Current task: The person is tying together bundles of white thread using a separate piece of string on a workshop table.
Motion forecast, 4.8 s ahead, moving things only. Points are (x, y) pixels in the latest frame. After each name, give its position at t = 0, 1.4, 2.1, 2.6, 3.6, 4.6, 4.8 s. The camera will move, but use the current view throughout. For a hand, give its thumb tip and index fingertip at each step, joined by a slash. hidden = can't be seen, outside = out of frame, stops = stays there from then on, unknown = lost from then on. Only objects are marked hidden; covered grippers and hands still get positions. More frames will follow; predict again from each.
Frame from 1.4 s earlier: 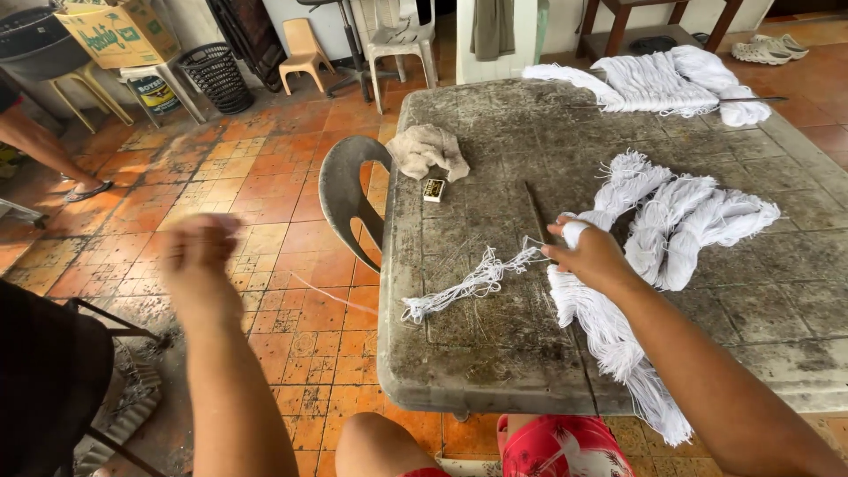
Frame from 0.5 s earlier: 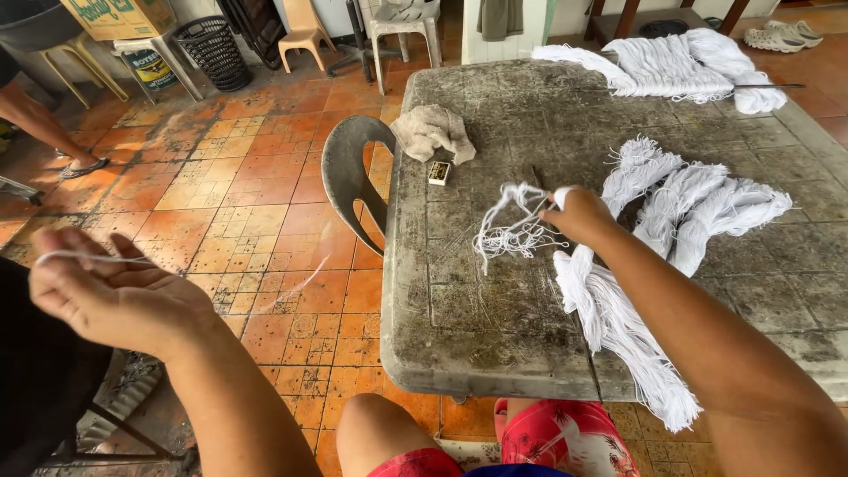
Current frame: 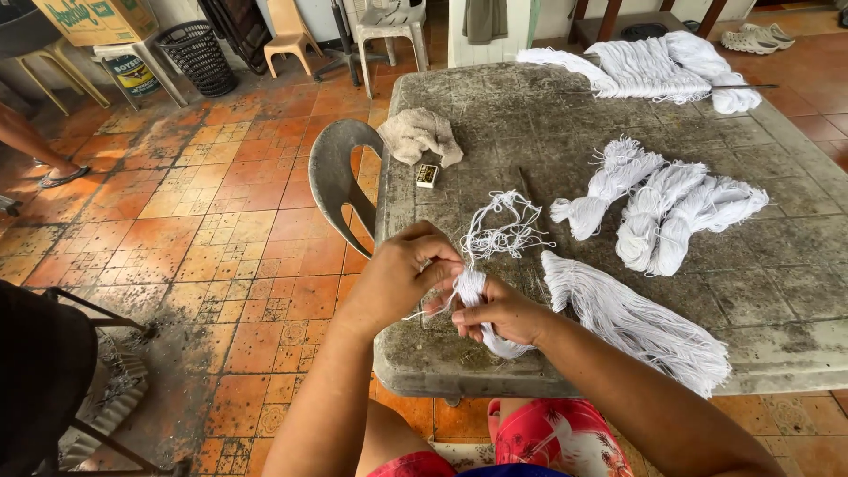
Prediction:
white thread bundle: (474, 298) (563, 343) (541, 361) (594, 338) (505, 366) (522, 321) (526, 316)
single white string: (444, 298) (475, 304) (470, 309) (477, 299) (427, 308) (473, 323) (483, 322)
left hand: (460, 268)/(457, 266) (403, 314)/(406, 313) (403, 294)/(400, 299) (409, 301)/(402, 271) (501, 351)/(504, 348) (475, 333)/(474, 334) (469, 330)/(469, 325)
right hand: (450, 318)/(443, 306) (576, 297)/(572, 299) (545, 309)/(542, 310) (593, 301)/(593, 296) (484, 345)/(469, 344) (485, 325)/(480, 324) (512, 309)/(491, 309)

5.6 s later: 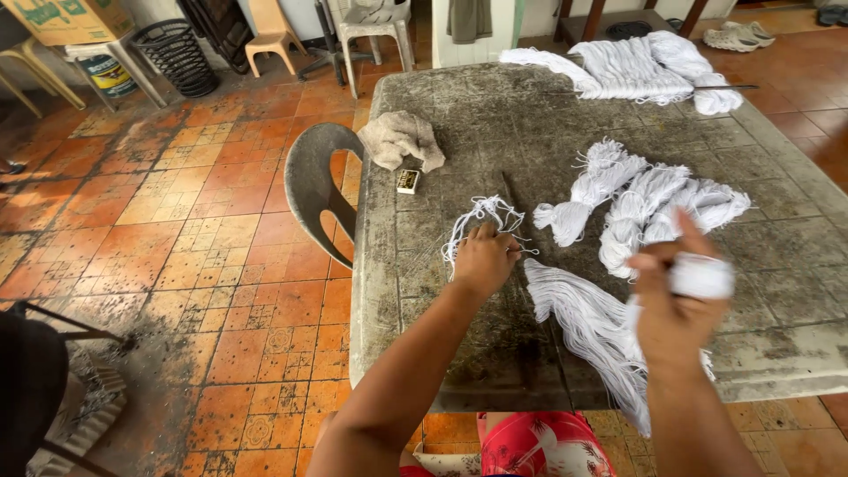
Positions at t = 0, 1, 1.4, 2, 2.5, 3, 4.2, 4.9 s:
white thread bundle: (696, 278) (553, 271) (498, 334) (552, 361) (565, 354) (570, 352) (523, 334) (498, 344)
tangle of loose white strings: (488, 219) (464, 250) stops
single white string: hidden (114, 335) (441, 326) (449, 349) (463, 331) (470, 339) (406, 344) (463, 320)
left hand: (518, 254)/(514, 249) (202, 267)/(204, 272) (434, 303)/(440, 307) (358, 319)/(362, 315) (398, 327)/(392, 323) (389, 334)/(387, 332) (479, 335)/(487, 310) (456, 326)/(457, 327)
right hand: (641, 255)/(679, 217) (520, 269)/(507, 264) (466, 340)/(463, 332) (535, 340)/(532, 340) (565, 320)/(558, 305) (571, 312)/(562, 297) (478, 339)/(481, 303) (476, 333)/(475, 330)

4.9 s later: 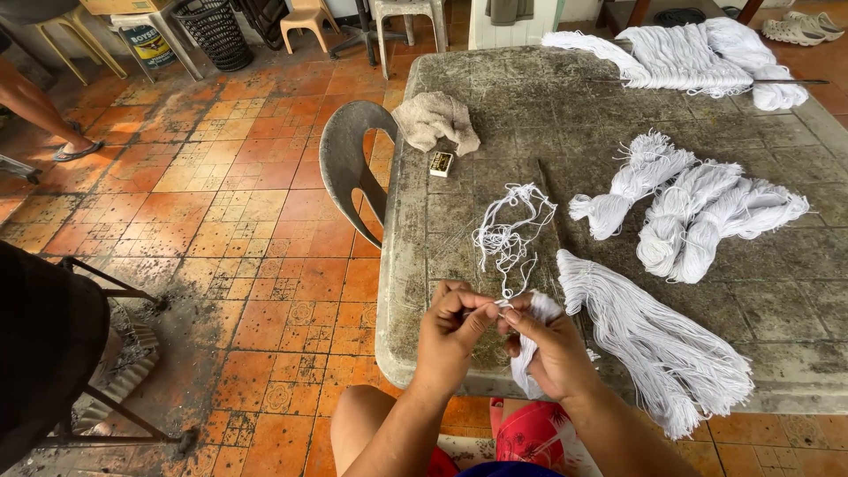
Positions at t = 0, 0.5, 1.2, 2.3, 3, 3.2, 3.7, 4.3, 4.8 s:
white thread bundle: (534, 331) (557, 322) (619, 331) (566, 307) (544, 307) (556, 309) (544, 303) (718, 238) (604, 263)
single white string: (501, 305) (503, 312) (545, 282) hidden hidden hidden hidden hidden hidden
single white string: hidden hidden hidden (446, 267) (463, 275) (483, 290) (484, 277) (416, 234) (556, 275)
left hand: (495, 310)/(496, 310) (499, 321)/(499, 320) (501, 289)/(511, 289) (372, 253)/(380, 240) (493, 285)/(492, 287) (479, 284)/(478, 285) (500, 283)/(504, 276) (285, 223)/(293, 219) (539, 228)/(551, 210)
right hand: (512, 318)/(511, 315) (518, 318)/(515, 312) (655, 302)/(652, 303) (536, 289)/(525, 291) (516, 289)/(506, 287) (532, 274)/(523, 276) (508, 286)/(505, 285) (807, 163)/(796, 169) (564, 276)/(558, 271)

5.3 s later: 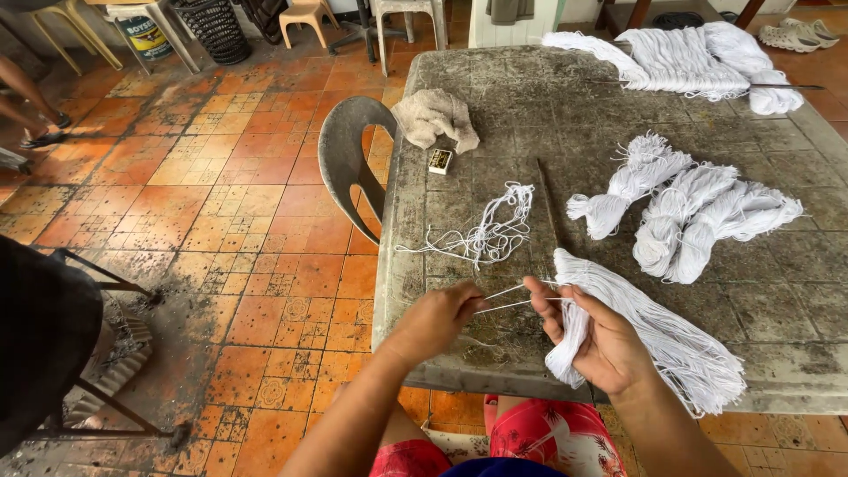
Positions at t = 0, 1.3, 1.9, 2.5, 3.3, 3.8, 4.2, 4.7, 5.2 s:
white thread bundle: (572, 331) (561, 337) (590, 344) (558, 325) (524, 372) (552, 329) (538, 346) (584, 320) (606, 279)
single white string: (506, 298) (460, 320) (487, 312) (479, 330) (499, 318) (501, 325) (514, 329) (546, 324) hidden
left hand: (480, 302)/(483, 309) (402, 299)/(398, 302) (404, 308)/(394, 291) (475, 298)/(501, 297) (490, 322)/(491, 320) (496, 331)/(495, 333) (504, 338)/(503, 334) (512, 341)/(514, 343) (425, 243)/(426, 240)
right hand: (569, 292)/(561, 292) (535, 345)/(527, 338) (591, 328)/(581, 325) (512, 337)/(518, 326) (504, 337)/(505, 332) (510, 328)/(514, 319) (549, 317)/(535, 324) (637, 282)/(606, 248) (559, 286)/(555, 244)

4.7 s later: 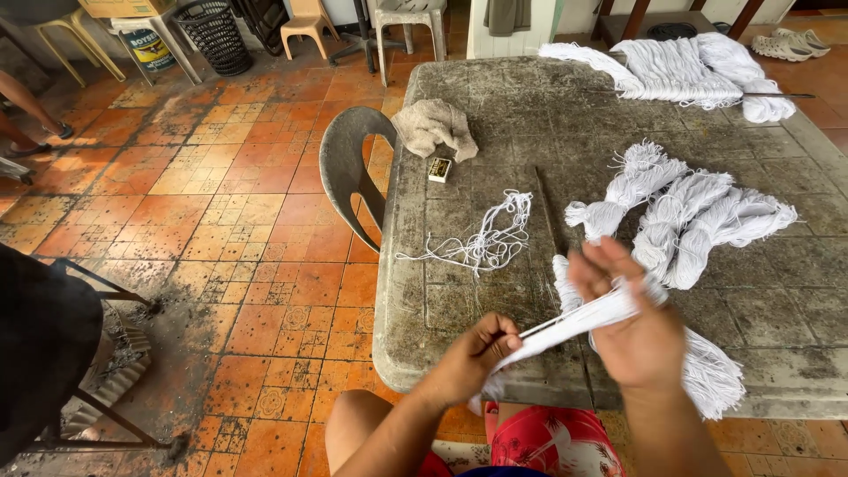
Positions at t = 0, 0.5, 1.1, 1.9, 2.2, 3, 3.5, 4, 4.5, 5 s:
white thread bundle: (583, 321) (605, 281) (562, 284) (529, 312) (566, 314) (572, 326) (598, 346) (597, 320) (578, 320) (549, 320)
single white string: hidden (437, 252) (408, 219) (497, 275) (485, 288) (467, 331) (492, 336) (495, 348) (517, 318) (500, 311)
left hand: (512, 342)/(515, 345) (426, 247)/(427, 244) (220, 203)/(218, 200) (495, 274)/(495, 271) (424, 288)/(422, 284) (396, 356)/(392, 359) (398, 342)/(398, 325) (455, 293)/(463, 291) (511, 323)/(511, 323) (492, 315)/(493, 306)
right hand: (634, 283)/(604, 250) (559, 288)/(554, 247) (536, 253)/(532, 248) (499, 290)/(495, 289) (555, 272)/(555, 280) (555, 316)/(552, 326) (596, 315)/(595, 321) (552, 326)/(550, 317) (533, 322)/(529, 309) (507, 329)/(505, 320)

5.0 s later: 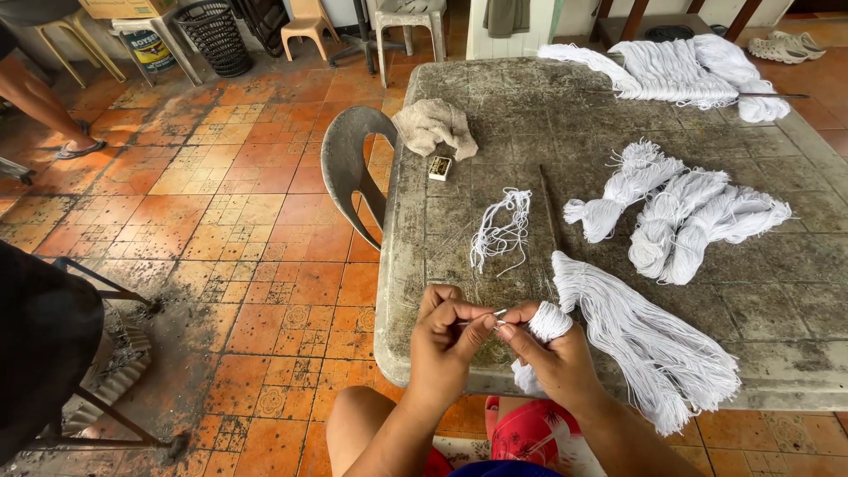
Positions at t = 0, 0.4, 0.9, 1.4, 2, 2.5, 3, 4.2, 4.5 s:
white thread bundle: (547, 325) (548, 326) (554, 324) (598, 353) (527, 264) (575, 235) (522, 301) (582, 290) (596, 301)
single white string: (498, 315) (499, 326) (505, 329) (543, 295) hidden hidden hidden hidden hidden
single white string: hidden hidden hidden hidden (488, 261) (337, 263) (513, 254) (478, 304) (483, 298)
left hand: (490, 319)/(491, 310) (496, 333)/(493, 336) (494, 333)/(492, 338) (496, 295)/(504, 294) (469, 251)/(479, 257) (19, 248)/(10, 255) (507, 271)/(504, 270) (399, 302)/(395, 301) (396, 289)/(398, 279)
right hand: (506, 333)/(504, 324) (508, 327)/(506, 322) (524, 326)/(516, 325) (622, 334)/(570, 266) (507, 288)/(496, 255) (554, 217)/(550, 210) (490, 283)/(488, 277) (564, 300)/(561, 304) (587, 296)/(580, 301)

